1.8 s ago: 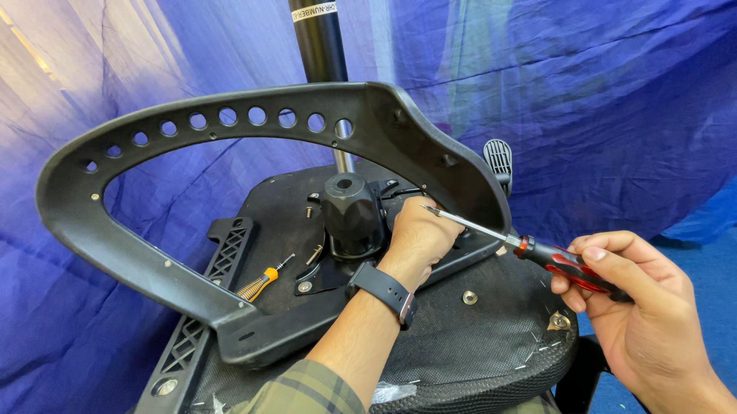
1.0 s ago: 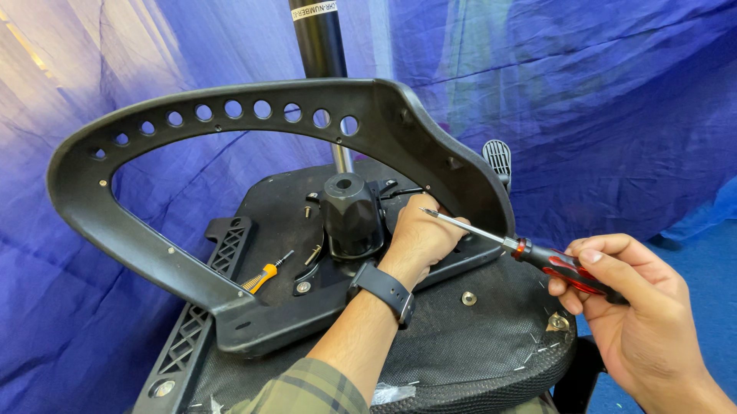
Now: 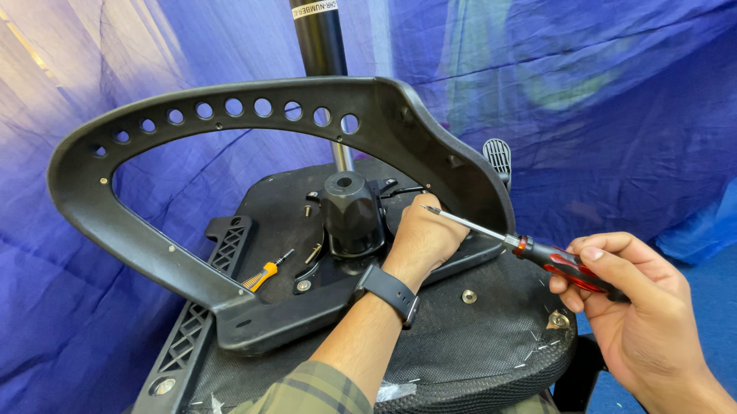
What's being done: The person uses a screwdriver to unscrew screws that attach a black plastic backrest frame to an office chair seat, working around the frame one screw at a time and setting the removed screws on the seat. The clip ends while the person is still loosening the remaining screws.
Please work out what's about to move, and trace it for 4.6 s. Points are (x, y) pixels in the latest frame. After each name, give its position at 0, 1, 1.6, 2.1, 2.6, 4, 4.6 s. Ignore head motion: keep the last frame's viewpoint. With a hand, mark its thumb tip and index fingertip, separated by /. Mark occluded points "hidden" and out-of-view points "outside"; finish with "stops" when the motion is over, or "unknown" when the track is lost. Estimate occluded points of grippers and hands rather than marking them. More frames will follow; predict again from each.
red and black screwdriver: (539, 252) (556, 243) (573, 255) (578, 274) (572, 278) (568, 270) (564, 270)
left hand: (467, 220)/(453, 226) (460, 227)/(460, 216) (453, 226)/(461, 223) (456, 222)/(457, 219) (457, 224)/(462, 215) (466, 234)/(461, 220) (465, 233)/(460, 223)
right hand: (598, 250)/(580, 248) (628, 246)/(610, 245) (637, 265)/(625, 259) (620, 294)/(632, 281) (606, 294)/(619, 283) (599, 285)/(626, 253) (584, 285)/(608, 266)

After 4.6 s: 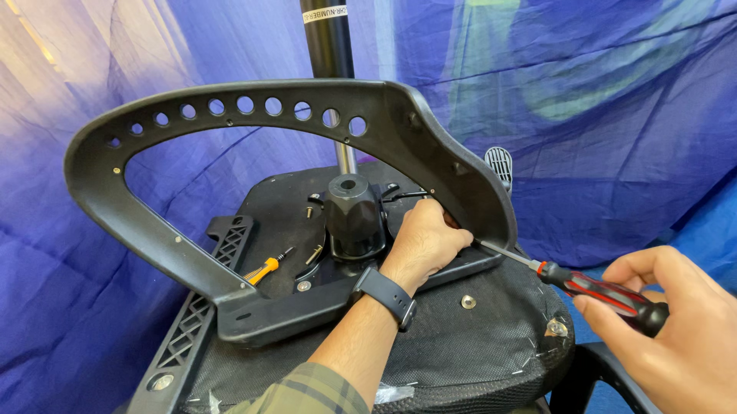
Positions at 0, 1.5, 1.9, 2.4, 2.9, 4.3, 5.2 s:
red and black screwdriver: (564, 278) (559, 267) (561, 263) (580, 259) (588, 249) (577, 250) (579, 243)
black plastic frame with round holes: (317, 123) (319, 119) (320, 115) (331, 108) (335, 103) (324, 112) (327, 115)
right hand: (584, 293)/(607, 275) (572, 274)/(616, 299) (573, 277)/(624, 292) (590, 285)/(642, 269) (588, 277)/(649, 267) (594, 269)/(606, 215) (624, 237)/(649, 198)

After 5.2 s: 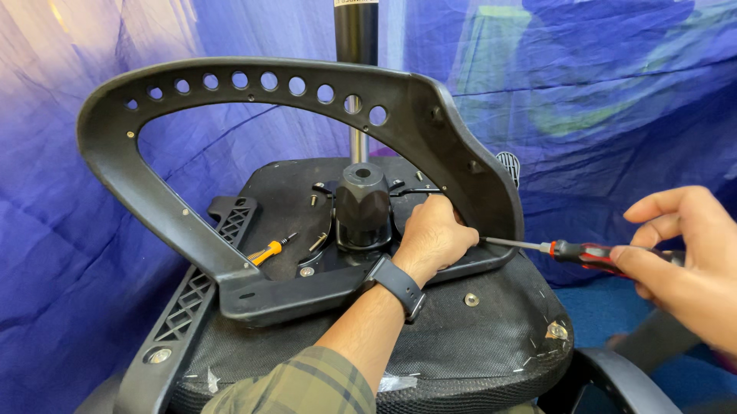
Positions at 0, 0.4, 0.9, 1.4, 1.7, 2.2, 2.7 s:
red and black screwdriver: (570, 252) (569, 239) (570, 241) (571, 240) (571, 242) (570, 259) (559, 285)
right hand: (612, 249)/(637, 215) (617, 215)/(634, 218) (617, 221)/(623, 228) (614, 235)/(628, 226) (623, 225)/(633, 235) (628, 255)/(632, 279) (595, 277)/(597, 319)

